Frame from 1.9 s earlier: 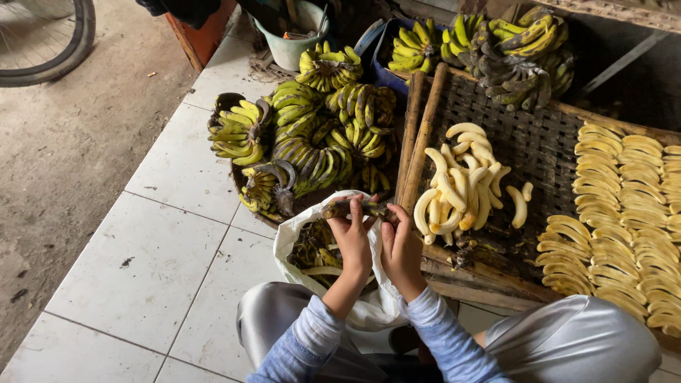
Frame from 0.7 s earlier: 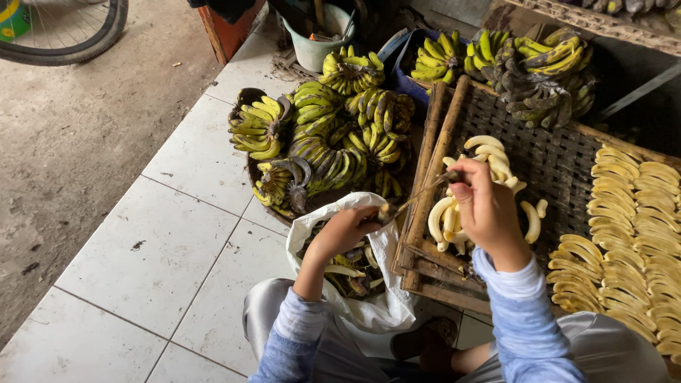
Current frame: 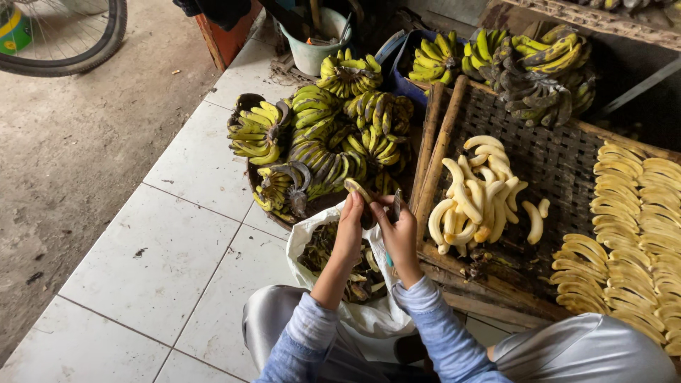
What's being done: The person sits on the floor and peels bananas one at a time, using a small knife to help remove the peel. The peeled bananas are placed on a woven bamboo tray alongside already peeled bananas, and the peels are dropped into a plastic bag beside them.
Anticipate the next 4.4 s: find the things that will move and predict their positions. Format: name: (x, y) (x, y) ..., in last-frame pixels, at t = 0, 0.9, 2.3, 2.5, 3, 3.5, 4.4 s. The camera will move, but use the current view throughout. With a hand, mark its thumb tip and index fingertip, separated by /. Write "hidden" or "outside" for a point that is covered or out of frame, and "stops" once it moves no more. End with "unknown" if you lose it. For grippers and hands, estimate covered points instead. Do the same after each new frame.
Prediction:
small knife with teal handle: (393, 234) (404, 251) (413, 264) (471, 245) (523, 248) (495, 259) hidden
banana, dark-skinned then peeled: (362, 196) (328, 183) (403, 213) (461, 208) (493, 203) stops
short banana, dark-skinned then peeled: hidden hidden hidden hidden (488, 257) (479, 255) (412, 229)
left hand: (354, 195)/(369, 193) (330, 182)/(325, 166) (388, 209)/(400, 206) (417, 222)/(418, 212) (454, 284)/(460, 250) (469, 273)/(464, 250) (408, 234)/(406, 215)
right hand: (373, 203)/(376, 198) (397, 209)/(392, 209) (398, 221)/(396, 219) (455, 207)/(454, 210) (508, 237)/(514, 255) (479, 246)/(494, 244) (416, 233)/(424, 223)

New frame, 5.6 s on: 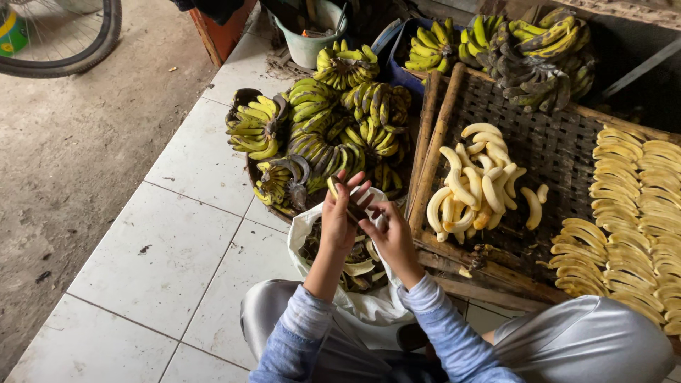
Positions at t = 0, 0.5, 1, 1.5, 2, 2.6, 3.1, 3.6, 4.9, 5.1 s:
small knife with teal handle: (379, 223) (389, 240) (398, 242) (391, 252) (503, 224) (529, 224) hidden hidden (402, 223) (400, 232)
short banana, dark-skinned then peeled: (347, 200) (370, 205) (384, 205) (321, 177) (386, 200) (506, 228) (507, 234) stops
banana, mottled then peeled: hidden hidden hidden hidden hidden hidden (452, 236) (444, 218) (378, 204) (379, 200)
left hand: (338, 185)/(346, 170) (352, 189)/(379, 177) (386, 211)/(385, 190) (323, 186)/(319, 172) (378, 207)/(373, 188) (459, 237)/(470, 214) (426, 238)/(433, 222) (428, 215)/(422, 186) (373, 210)/(375, 194) (373, 205)/(379, 192)
right hand: (361, 220)/(371, 207) (390, 198)/(380, 204) (410, 195)/(402, 201) (393, 209)/(385, 220) (485, 213)/(485, 207) (517, 223)/(515, 220) (454, 250)/(455, 223) (442, 230)/(456, 207) (374, 209)/(384, 195) (385, 205)/(386, 202)

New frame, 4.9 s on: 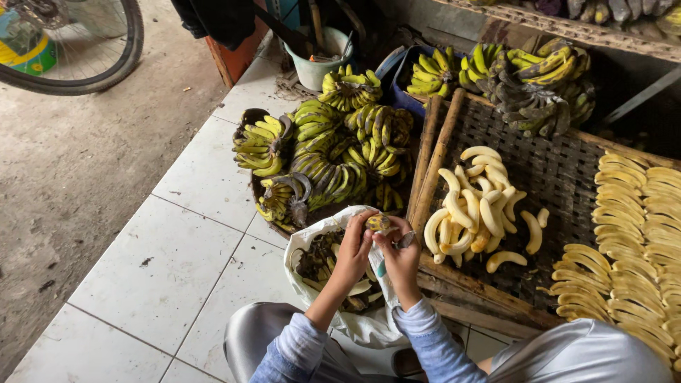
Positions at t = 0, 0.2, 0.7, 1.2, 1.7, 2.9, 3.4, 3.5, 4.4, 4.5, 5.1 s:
small knife with teal handle: (401, 244) (398, 252) (392, 266) (379, 283) (381, 246) (398, 216) (406, 246) (409, 249) (489, 286) (494, 293) (535, 317)
banana, mottled then peeled: (378, 223) (378, 220) (326, 199) (322, 203) (358, 222) (365, 209) (347, 202) (335, 201) (431, 251) (437, 252) (461, 285)
left hand: (372, 230)/(375, 213) (372, 224)/(379, 212) (312, 191)/(318, 179) (307, 191)/(317, 185) (349, 200)/(363, 201) (363, 220)/(370, 202) (340, 197)/(350, 187) (327, 197)/(336, 187) (437, 222)/(439, 224) (446, 227)/(452, 232) (459, 269)/(450, 247)
right hand: (373, 229)/(383, 215) (383, 225)/(385, 222) (391, 228)/(384, 230) (353, 257)/(360, 240) (366, 223)/(365, 216) (367, 197)/(369, 189) (394, 220)/(393, 215) (395, 225)/(395, 219) (522, 264)/(519, 263) (518, 272)/(521, 270) (533, 303)/(538, 284)

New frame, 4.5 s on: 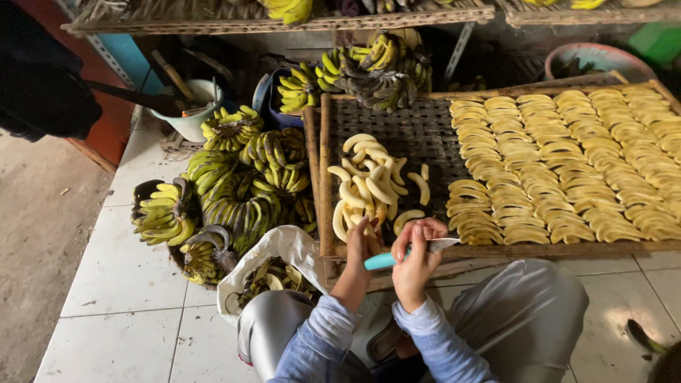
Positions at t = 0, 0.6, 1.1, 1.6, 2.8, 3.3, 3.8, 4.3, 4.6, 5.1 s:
small knife with teal handle: (410, 253) (457, 256) (483, 282) (502, 277) hidden hidden hidden (461, 193) (442, 203) (447, 170)
banana, mottled then peeled: (369, 239) (401, 263) (461, 277) (457, 218) (436, 204) (429, 213) (426, 218) (424, 215) (426, 215) (417, 242)
left hand: (366, 215)/(374, 217) (384, 246)/(370, 231) (435, 241)/(435, 222) (418, 186)/(431, 177) (401, 179)/(413, 177) (405, 188)/(417, 189) (406, 195)/(422, 190) (416, 191)/(436, 186) (409, 195)/(425, 190) (397, 225)/(408, 225)
right hand: (419, 227)/(421, 224) (449, 246)/(448, 228) (474, 277)/(471, 259) (493, 274)/(494, 243) (452, 235)/(447, 208) (441, 221)/(434, 193) (439, 205)/(433, 186) (446, 217)/(430, 183) (441, 209)/(434, 197) (430, 182)/(429, 179)

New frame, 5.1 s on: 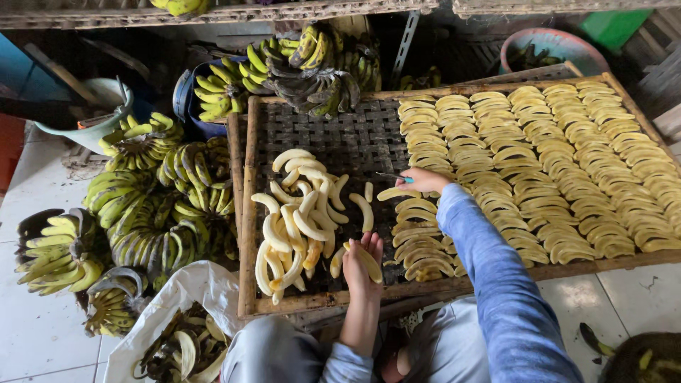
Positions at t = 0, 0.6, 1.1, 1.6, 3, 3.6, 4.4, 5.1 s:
small knife with teal handle: (398, 178) (399, 183) (359, 232) (390, 174) (367, 201) (381, 265) hidden hidden
banana, mottled then peeled: (367, 262) (379, 267) (364, 252) (398, 187) stops
curved peeled banana: (364, 212) (364, 212) (364, 212) (364, 212) (372, 219) (327, 246) (348, 255) (375, 252)
left hand: (349, 239)/(361, 237) (367, 248)/(370, 239) (346, 250)/(344, 245) (353, 252)/(344, 249) (347, 236)/(334, 231) (291, 239)/(298, 228) (310, 242)/(319, 233) (355, 220)/(367, 216)
right hand: (380, 193)/(380, 188) (390, 200)/(390, 195) (359, 258)/(353, 246) (378, 188)/(376, 184) (359, 218)/(371, 202) (390, 272)/(372, 244) (385, 267)/(362, 243) (388, 234)/(374, 217)

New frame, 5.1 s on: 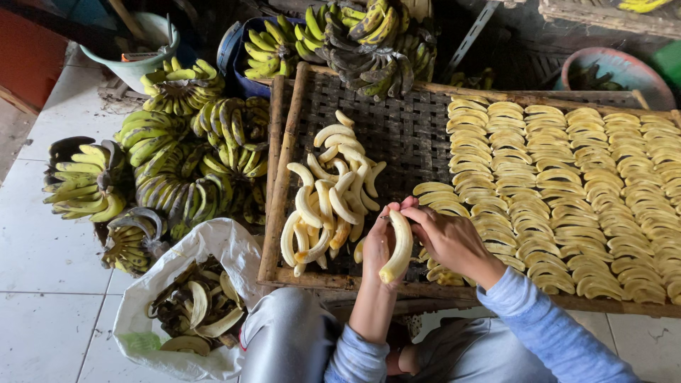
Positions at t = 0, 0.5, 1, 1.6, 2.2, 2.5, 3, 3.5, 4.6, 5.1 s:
small knife with teal handle: hidden (393, 220) (426, 161) (432, 171) (362, 224) (428, 160) (435, 161) (381, 179) (426, 193) (409, 258)
curved peeled banana: (401, 246) (379, 241) (382, 240) (378, 249) (355, 227) (421, 171) (429, 172) stops
peeled banana: hidden hidden hidden hidden hidden (370, 183) (370, 183) (369, 187) (397, 199) (392, 206)
left hand: (383, 209)/(397, 207) (371, 211)/(385, 196) (368, 220)/(376, 210) (363, 221)/(376, 213) (340, 227)/(332, 211) (357, 228)/(341, 214) (353, 233)/(340, 222) (347, 232)/(336, 225) (378, 206)/(386, 193) (380, 209)/(395, 202)
right hand: (414, 229)/(406, 210) (395, 238)/(375, 215) (408, 177)/(404, 169) (409, 181)/(409, 176) (358, 251)/(354, 240) (410, 168)/(409, 166) (416, 165)/(416, 161) (354, 160)/(364, 167) (404, 213)/(416, 180) (421, 252)/(412, 245)

